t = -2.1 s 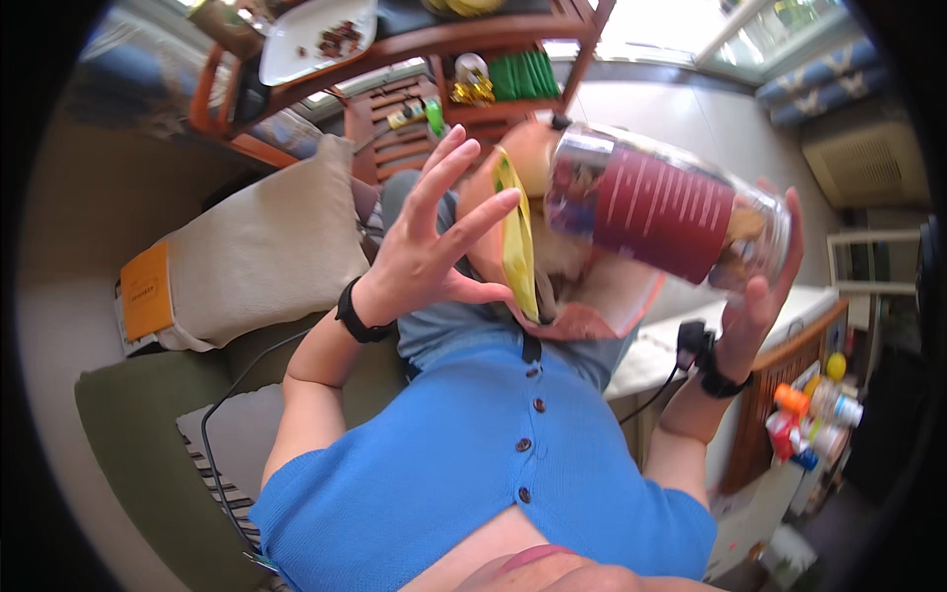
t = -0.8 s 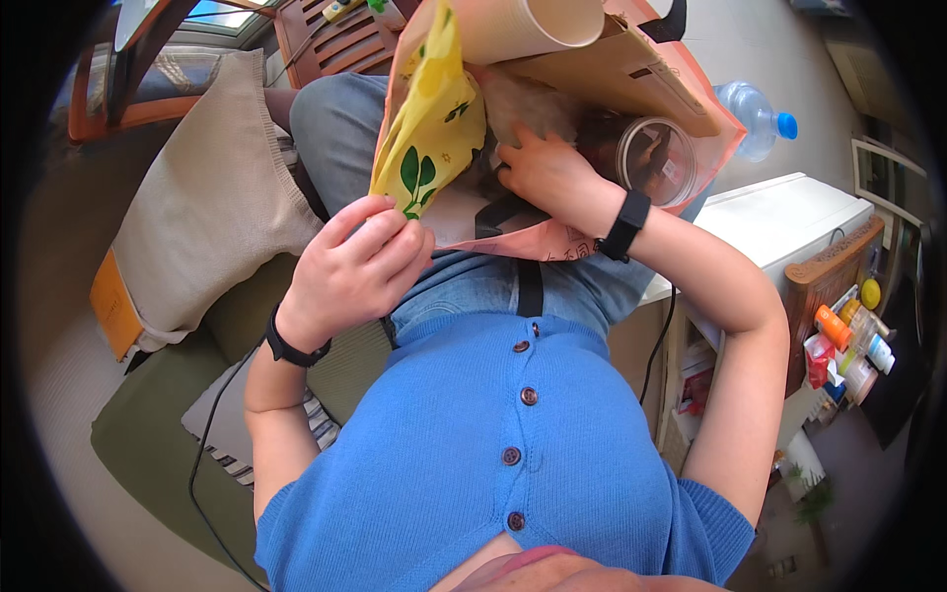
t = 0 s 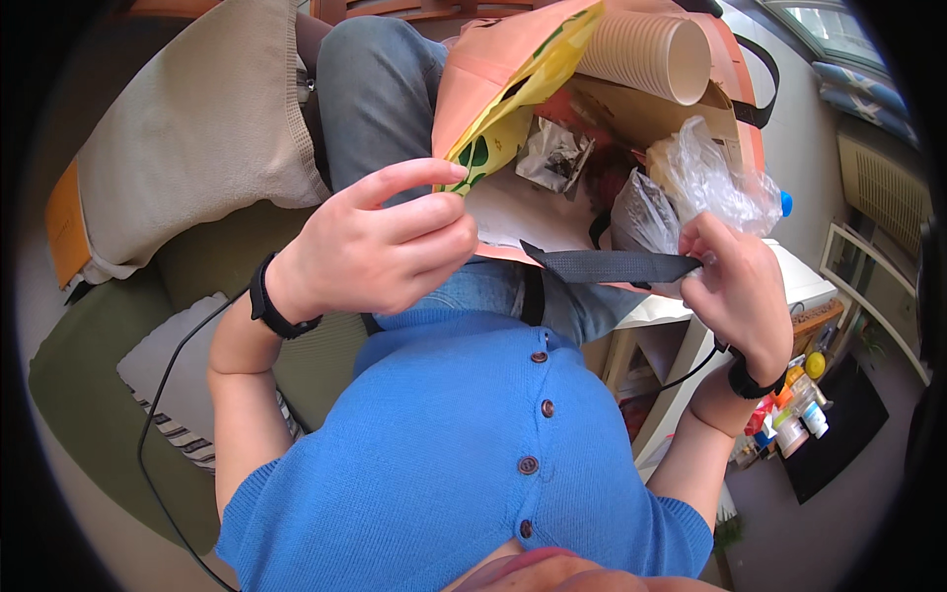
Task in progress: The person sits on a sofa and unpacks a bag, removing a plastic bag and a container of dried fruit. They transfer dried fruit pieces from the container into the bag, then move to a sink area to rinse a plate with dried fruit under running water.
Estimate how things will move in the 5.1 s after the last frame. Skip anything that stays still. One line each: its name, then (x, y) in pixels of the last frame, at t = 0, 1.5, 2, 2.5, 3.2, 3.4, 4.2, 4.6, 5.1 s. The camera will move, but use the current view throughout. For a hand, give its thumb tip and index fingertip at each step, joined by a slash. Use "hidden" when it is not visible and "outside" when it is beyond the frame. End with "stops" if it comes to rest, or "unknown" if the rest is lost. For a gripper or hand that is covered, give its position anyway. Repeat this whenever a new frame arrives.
pink tote bag with black handles: (592, 163) (576, 137) stops
clear plastic bag: (698, 189) (641, 303) stops
brown paper pouch: (651, 115) (600, 144) (632, 184) (621, 172) (619, 198) (630, 183) (679, 136) (684, 165) (683, 170)
left hand: (445, 241)/(448, 234) (559, 143)/(603, 116) (644, 283)/(661, 239) (646, 257)/(624, 236) (697, 214)/(714, 217) (715, 190)/(727, 192) (735, 255)/(742, 249) (672, 269)/(678, 262) (678, 266)/(677, 263)
right hand: (695, 278)/(695, 252) (647, 223)/(691, 141) (663, 309)/(672, 293) (649, 301)/(653, 285) (635, 310)/(638, 316) (646, 313)/(659, 301) (678, 184)/(673, 176) (674, 185)/(668, 168) (662, 197)/(656, 168)

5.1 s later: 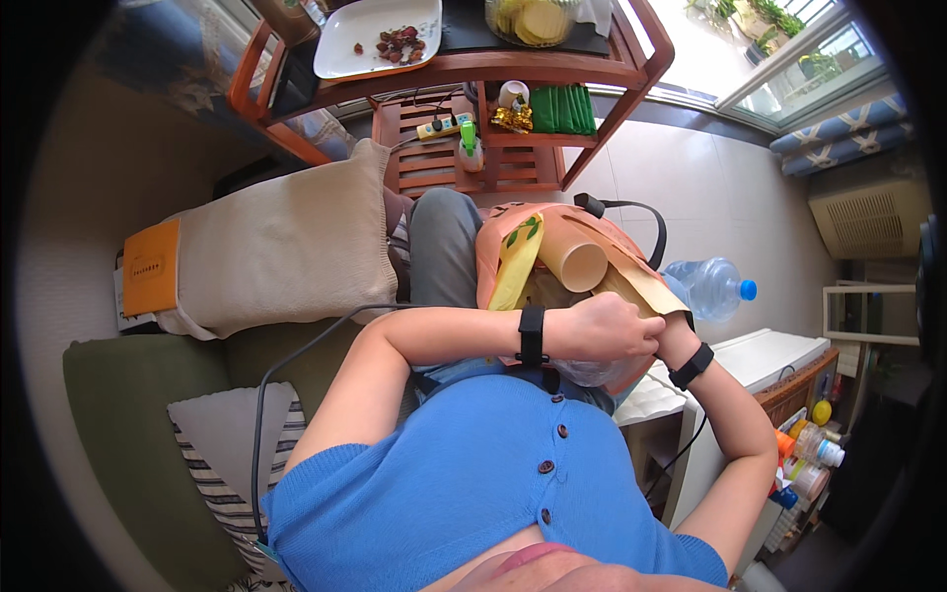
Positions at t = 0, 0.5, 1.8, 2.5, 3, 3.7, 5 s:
brown paper pouch: (644, 289) (642, 290) (650, 288) (660, 288) (639, 312) (616, 279) (613, 277)
left hand: (631, 345)/(630, 343) (604, 316)/(616, 315) (626, 323)/(634, 324) (627, 304)/(651, 301) (594, 314)/(625, 301) (587, 261)/(597, 255) (492, 251)/(503, 204)
right hand: (620, 307)/(613, 289) (657, 322)/(657, 299) outside (704, 282)/(701, 220) (636, 358)/(649, 324) (621, 314)/(622, 290) (617, 288)/(633, 241)

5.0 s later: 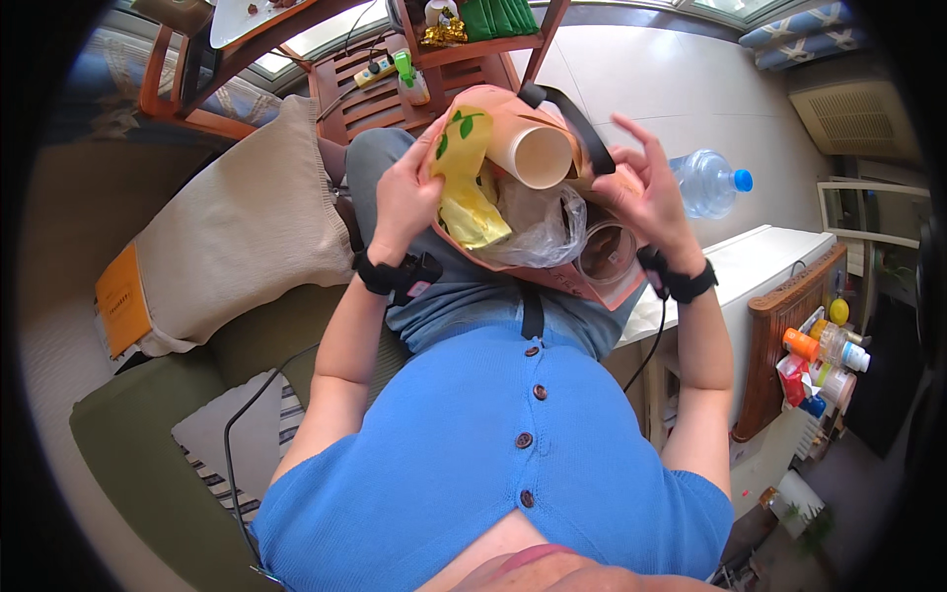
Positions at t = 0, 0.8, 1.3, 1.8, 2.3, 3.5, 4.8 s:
pink tote bag with black handles: (533, 200) (548, 184) (697, 190) (686, 451) (610, 471) (537, 404) (534, 412)
yellow pouch with leaf print: (466, 178) (493, 110) (822, 271) (640, 527) (542, 475) (527, 402) (527, 409)
left hand: (441, 172)/(441, 118) (438, 94)/(441, 84) (836, 223)/(834, 216) (668, 527)/(675, 531) (591, 478)/(589, 489) (563, 282)/(579, 280) (538, 268)/(538, 273)
right hand: (590, 181)/(600, 126) (588, 238)/(591, 215) (786, 366)/(844, 396) (674, 538)/(693, 545) (625, 510)/(646, 525) (542, 434)/(546, 435) (511, 424)/(515, 423)

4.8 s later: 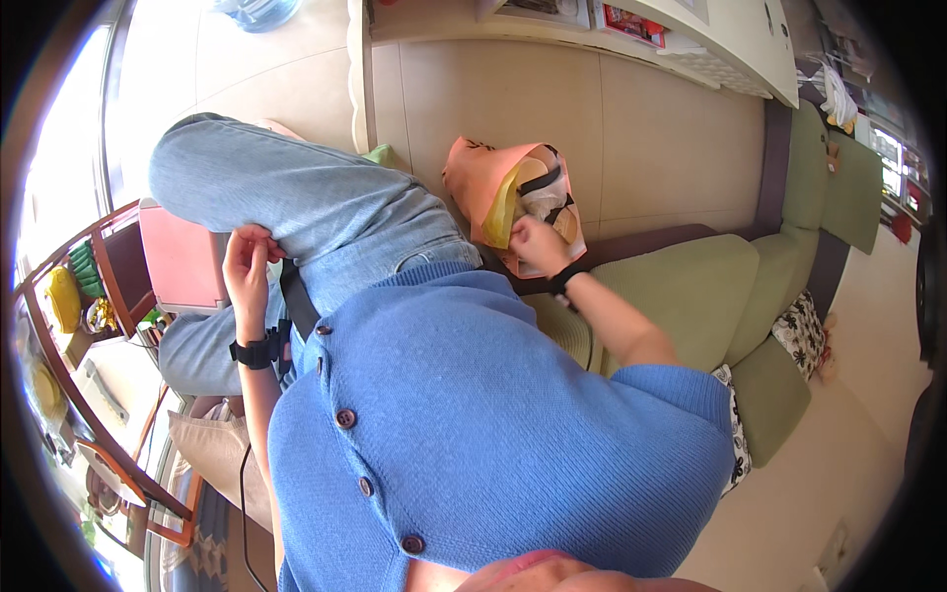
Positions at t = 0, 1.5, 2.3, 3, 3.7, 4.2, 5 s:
pink tote bag with black handles: (511, 200) (505, 188) (493, 138) (434, 62) (437, 61) (444, 54) (431, 26)
yellow pouch with leaf print: (500, 210) (496, 196) (525, 97) hidden hidden hidden hidden
left hand: (261, 237)/(266, 236) (261, 241)/(266, 239) (271, 243)/(275, 242) (274, 260)/(276, 258) (271, 267)/(280, 264) (266, 259)/(274, 259) (272, 255)/(278, 254)
right hand: (512, 236)/(514, 229) (477, 233)/(510, 194) (499, 132)/(517, 140) outside outside (481, 66)/(480, 83) (443, 24)/(461, 7)

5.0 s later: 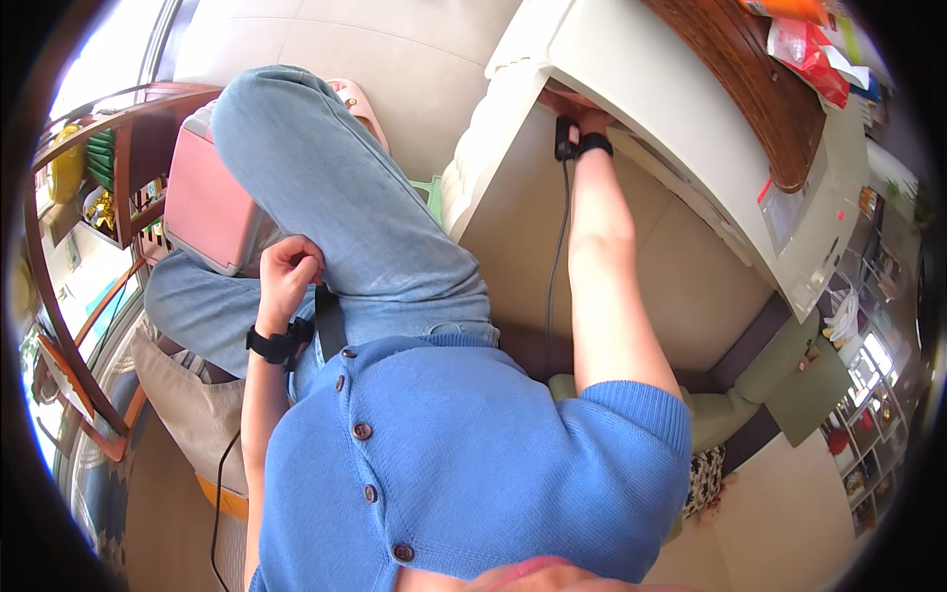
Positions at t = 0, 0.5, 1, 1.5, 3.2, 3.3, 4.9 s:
white square plate with dried fruit: (61, 370) (61, 370) (61, 370) (61, 370) (61, 370) (61, 370) (92, 333)
pink bin with grey rim: (210, 195) (210, 195) (210, 195) (210, 195) (225, 172) (236, 162) hidden
white cabinet door: (488, 148) (488, 148) (488, 148) (504, 116) hidden hidden hidden
green plastic stool: (428, 197) (448, 200) (441, 182) (403, 177) stops
left hand: (310, 260)/(318, 264) (305, 243)/(313, 247) (309, 249)/(317, 252) (308, 248)/(316, 251) (247, 195)/(227, 214) (251, 194)/(236, 210) (103, 360)/(112, 364)
right hand: (569, 94)/(594, 85) (445, 200)/(449, 186) (451, 187)/(444, 188) (454, 185)/(446, 158) (237, 119)/(251, 51) (247, 116)/(273, 61) (205, 48)/(238, 35)

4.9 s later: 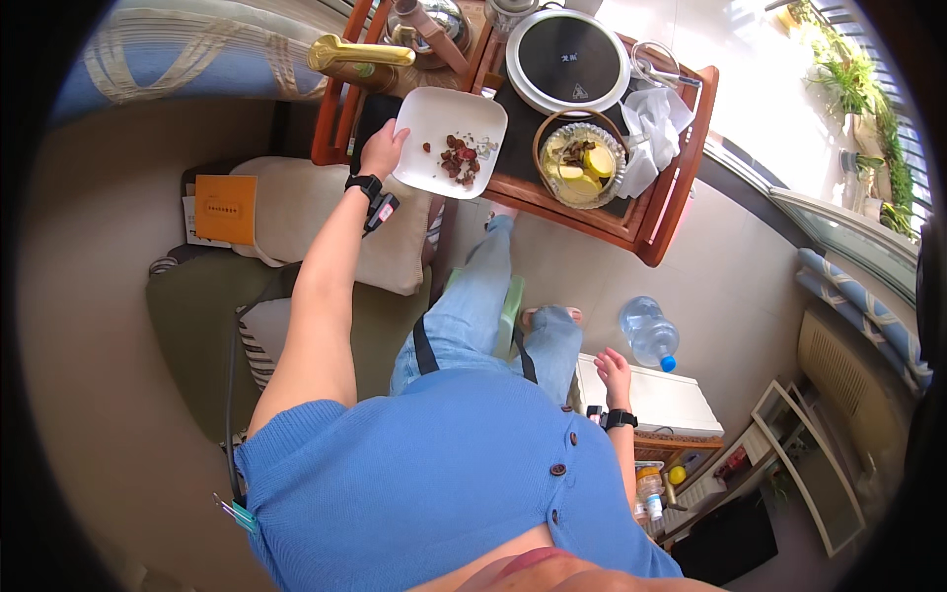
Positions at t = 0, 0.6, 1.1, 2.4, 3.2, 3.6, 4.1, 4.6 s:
white square plate with dried fruit: (448, 142) (568, 225) (776, 355) (853, 138) outside outside outside outside
left hand: (409, 129)/(397, 131) (488, 201)/(479, 200) (774, 334)/(771, 321) (850, 144)/(839, 138) outside outside outside outside
right hand: (604, 355)/(605, 348) (621, 372)/(620, 360) (771, 418)/(773, 391) (878, 176)/(882, 153) unknown

